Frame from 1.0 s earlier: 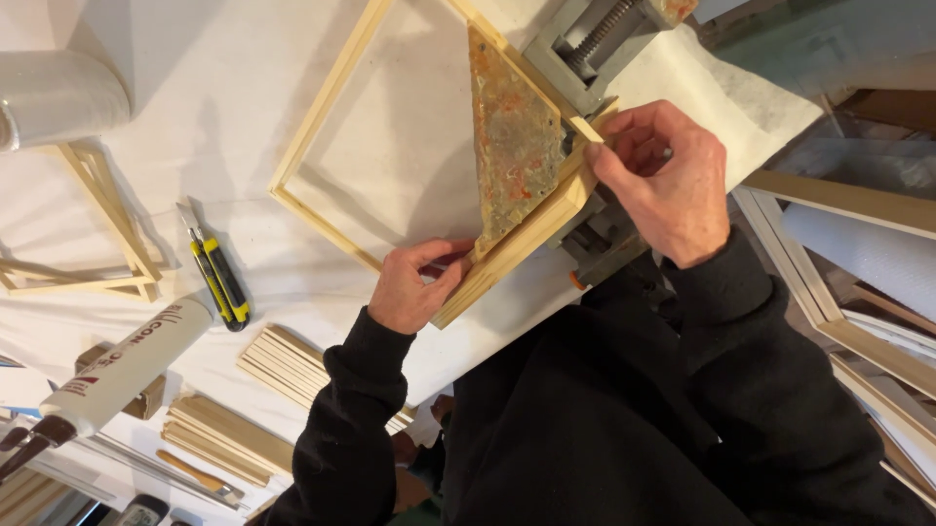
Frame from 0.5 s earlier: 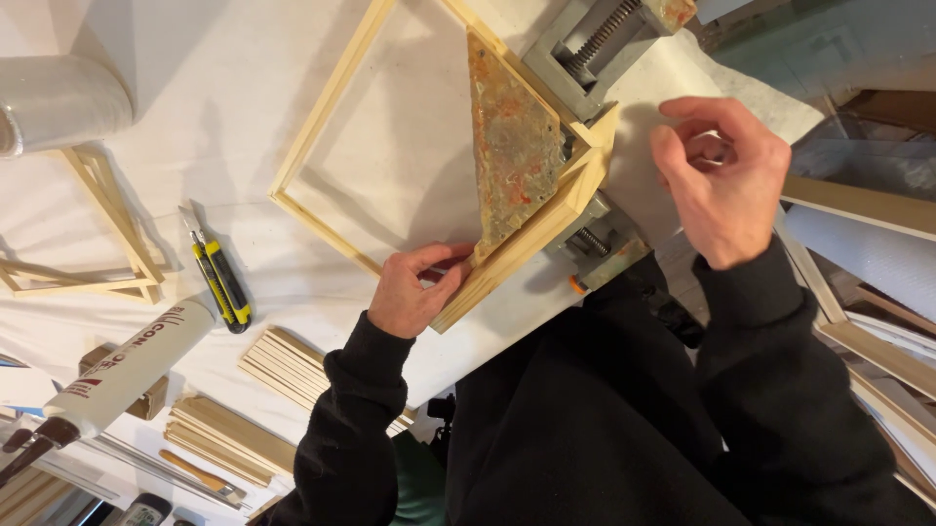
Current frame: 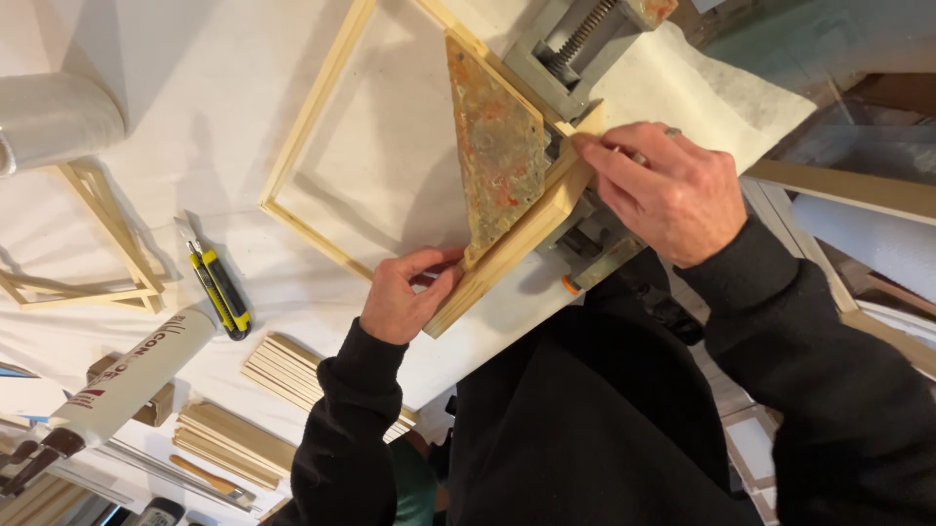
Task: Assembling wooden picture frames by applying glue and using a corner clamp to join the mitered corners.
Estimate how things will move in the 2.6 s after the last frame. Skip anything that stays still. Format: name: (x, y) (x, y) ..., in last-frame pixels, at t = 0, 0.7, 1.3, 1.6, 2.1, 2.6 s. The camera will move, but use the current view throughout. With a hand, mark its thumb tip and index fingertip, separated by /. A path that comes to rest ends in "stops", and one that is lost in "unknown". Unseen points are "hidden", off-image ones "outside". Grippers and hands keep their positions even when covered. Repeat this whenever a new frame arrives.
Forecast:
light wooden picture frame: (417, 153) (416, 153) (434, 157) (445, 176) (455, 190) (429, 185)
left hand: (452, 270)/(465, 249) (448, 273)/(461, 252) (466, 286)/(472, 271) (467, 301)/(472, 280) (470, 308)/(478, 287) (471, 315)/(478, 291)
right hand: (600, 166)/(595, 149) (586, 149)/(604, 134) (652, 186)/(639, 154) (645, 209)/(633, 177) (650, 228)/(636, 193) (679, 228)/(691, 220)

